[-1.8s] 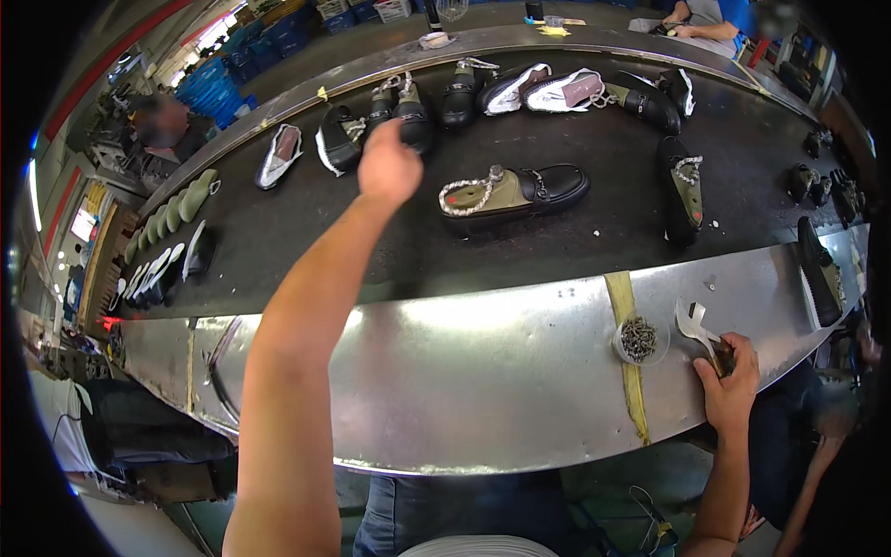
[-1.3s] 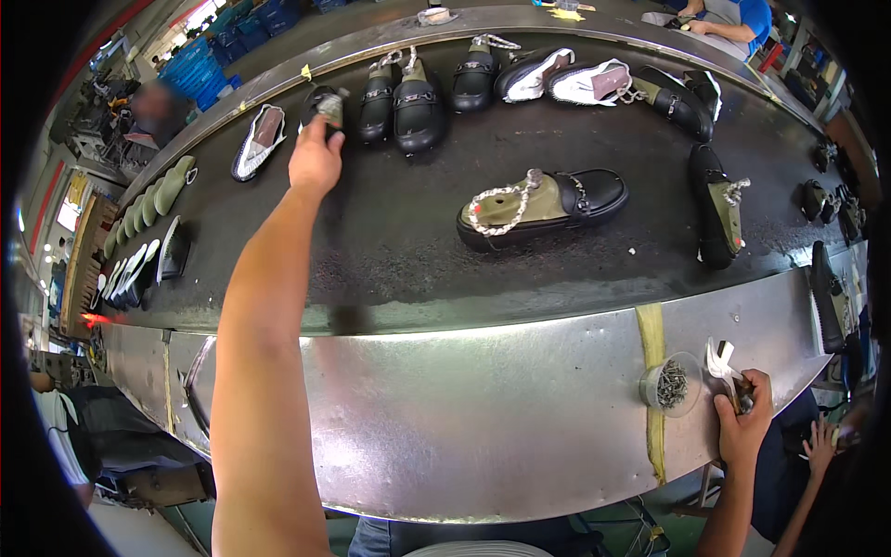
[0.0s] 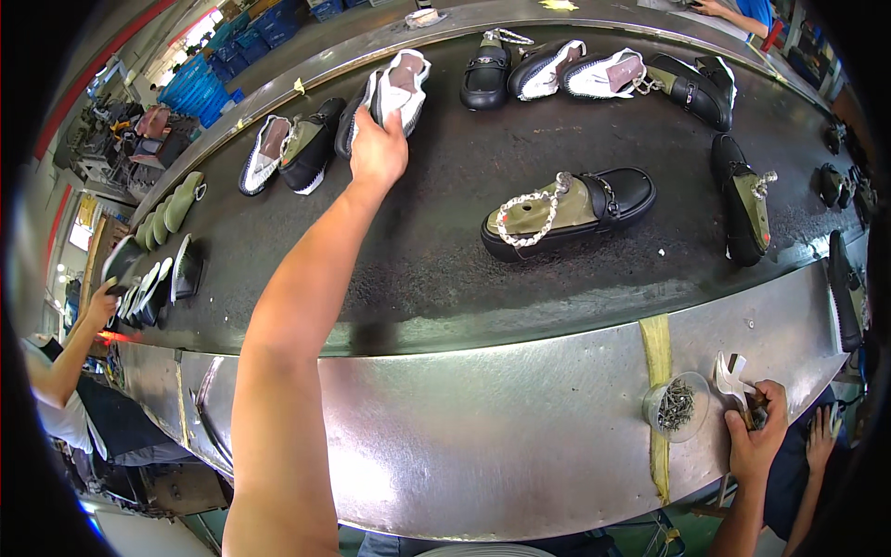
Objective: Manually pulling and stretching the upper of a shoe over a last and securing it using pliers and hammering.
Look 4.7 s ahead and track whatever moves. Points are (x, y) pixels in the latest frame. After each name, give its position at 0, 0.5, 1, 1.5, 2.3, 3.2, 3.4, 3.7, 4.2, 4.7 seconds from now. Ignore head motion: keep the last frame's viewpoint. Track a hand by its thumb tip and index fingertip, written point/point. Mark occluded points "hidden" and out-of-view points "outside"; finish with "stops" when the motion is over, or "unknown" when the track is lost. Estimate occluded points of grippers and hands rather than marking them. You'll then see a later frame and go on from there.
metal lasting pliers: (738, 389) (725, 401) (714, 407) (706, 385) (535, 551) outside outside outside outside outside
black and olive loafer on a last: (400, 92) (367, 115) (367, 115) (367, 115) (367, 115) hidden hidden hidden hidden hidden
black and olive loafer on a last: (355, 120) (430, 86) (436, 77) (400, 147) (254, 430) (276, 435) stops
black and olive loafer on a last: (486, 72) (492, 63) (487, 85) (448, 186) (310, 534) outside outside outside outside outside
left hand: (401, 115)/(367, 108) (493, 113)/(486, 79) (449, 101)/(417, 95) (411, 197)/(375, 191) (357, 424)/(318, 376) outside/(434, 546) outside outside/(441, 545) outside/(437, 540) outside/(446, 549)
right hand: (733, 419)/(759, 390) (717, 429)/(750, 399) (707, 430)/(744, 400) (703, 418)/(734, 393) outside outside outside outside outside outside

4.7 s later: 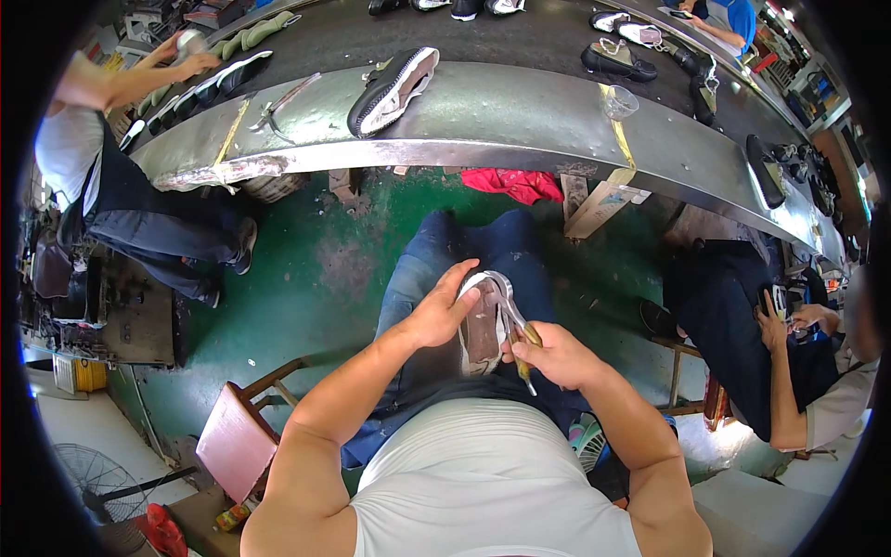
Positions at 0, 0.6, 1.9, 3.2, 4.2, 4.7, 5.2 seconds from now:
metal lasting pliers: (517, 320) (502, 322) (533, 307) (509, 324) (522, 310) (512, 342) (569, 328)
black and olive loafer on a last: (483, 323) (475, 324) (498, 324) (498, 312) (501, 319) (497, 320) (485, 293)
left hand: (475, 292)/(474, 263) (469, 293)/(469, 265) (473, 342)/(486, 304) (468, 316)/(465, 302) (483, 346)/(481, 311) (485, 358)/(471, 308) (487, 307)/(485, 216)
right hand: (514, 343)/(507, 346) (522, 347)/(524, 333) (522, 338)/(528, 322) (527, 342)/(532, 325) (528, 327)/(546, 331) (521, 354)/(534, 362) (560, 350)/(557, 350)

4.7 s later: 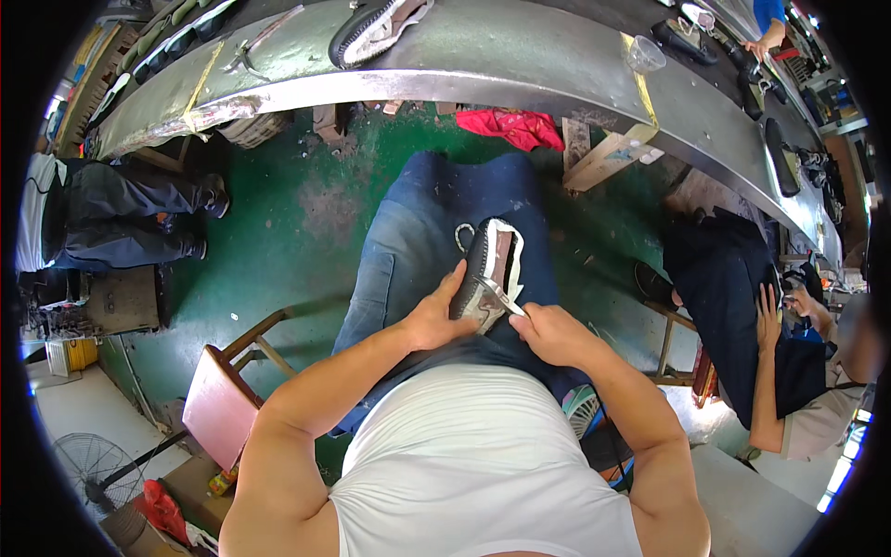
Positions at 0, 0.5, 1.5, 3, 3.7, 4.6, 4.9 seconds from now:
metal lasting pliers: (505, 301) (567, 288) (505, 296) (505, 289) (553, 276) (549, 265) (542, 265)
black and olive loafer on a last: (489, 274) (481, 250) (485, 279) (495, 275) (480, 253) outside outside
left hand: (475, 316)/(460, 259) (482, 267)/(483, 159) (467, 276)/(465, 255) (487, 299)/(466, 253) (456, 281)/(455, 237) outside outside
right hand: (514, 315)/(528, 323) (557, 313)/(552, 312) (519, 325)/(525, 315) (514, 306)/(529, 304) (554, 287)/(541, 298) (555, 278)/(537, 294) (551, 276)/(531, 292)

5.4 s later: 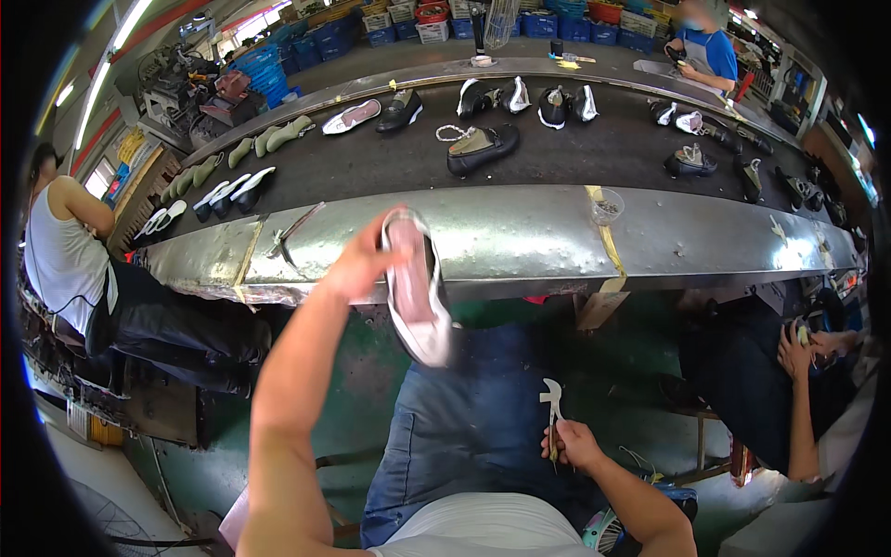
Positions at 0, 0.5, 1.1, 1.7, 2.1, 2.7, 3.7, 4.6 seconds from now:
metal lasting pliers: (554, 411) (521, 377) (519, 436) (510, 428) (508, 430) (532, 406) (546, 403) (512, 458)
black and olive loafer on a last: (418, 287) (490, 437) (487, 438) (483, 438) (481, 439) (496, 438) (504, 429) (514, 429)
left hand: (416, 255)/(406, 216) (484, 416)/(486, 373) (481, 406)/(486, 380) (475, 412)/(482, 385) (473, 416)/(480, 386) (496, 411)/(499, 380) (484, 445)/(498, 425) (500, 466)/(490, 424)
right hand: (559, 419)/(545, 434) (500, 426)/(520, 399) (517, 460)/(516, 455) (511, 448)/(516, 437) (512, 448)/(518, 439) (530, 437)/(537, 439) (530, 430)/(545, 424) (534, 475)/(538, 465)

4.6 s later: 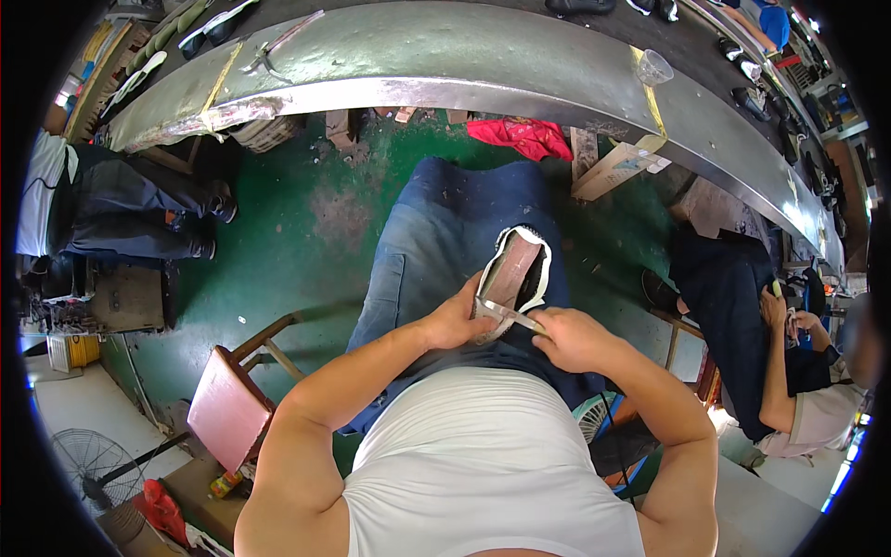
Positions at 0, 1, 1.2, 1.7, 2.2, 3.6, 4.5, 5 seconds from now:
metal lasting pliers: (512, 316) (522, 279) (534, 287) (525, 259) (507, 299) (532, 290) (531, 288) (544, 278)
black and olive loafer on a last: (511, 283) (510, 274) (515, 276) (506, 276) (506, 281) (492, 282) (502, 283) (509, 281)
left hand: (495, 325)/(484, 274) (476, 270)/(478, 256) (495, 288)/(502, 256) (488, 299)/(488, 266) (483, 300)/(472, 268) (477, 264)/(477, 255) (492, 263)/(482, 271) (502, 265)/(492, 275)
right hand: (535, 339)/(540, 329) (542, 308)/(548, 294) (550, 314)/(557, 306) (534, 277)/(546, 282) (519, 312)/(528, 312) (543, 320)/(546, 309) (541, 322)/(542, 320) (561, 310)/(563, 313)

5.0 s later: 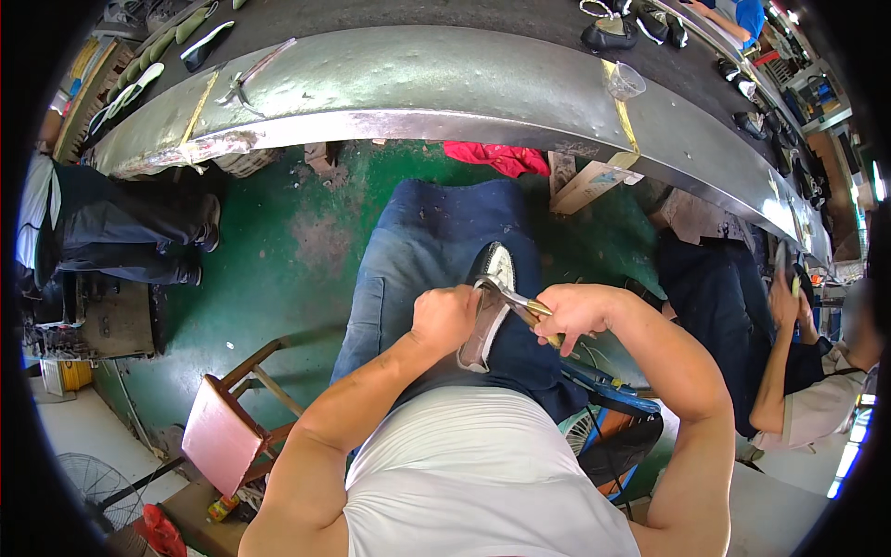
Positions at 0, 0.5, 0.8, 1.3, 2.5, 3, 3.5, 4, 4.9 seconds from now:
metal lasting pliers: (519, 302) (499, 303) (496, 308) (541, 297) (536, 274) (521, 281) (533, 293) (511, 262) (511, 340)
left hand: (478, 291)/(469, 301) (455, 276)/(473, 277) (473, 277)/(472, 267) (483, 279)/(477, 274) (481, 283)/(480, 272) (486, 288)/(482, 275) (494, 282)/(488, 276) (496, 284)/(486, 286) (501, 290)/(489, 286)
right hand: (537, 334)/(540, 336) (510, 323)/(523, 323) (499, 336)/(507, 339) (544, 320)/(542, 329) (545, 293)/(547, 295) (546, 299)/(550, 310) (546, 312)/(546, 324) (524, 284)/(536, 291) (532, 360)/(538, 346)

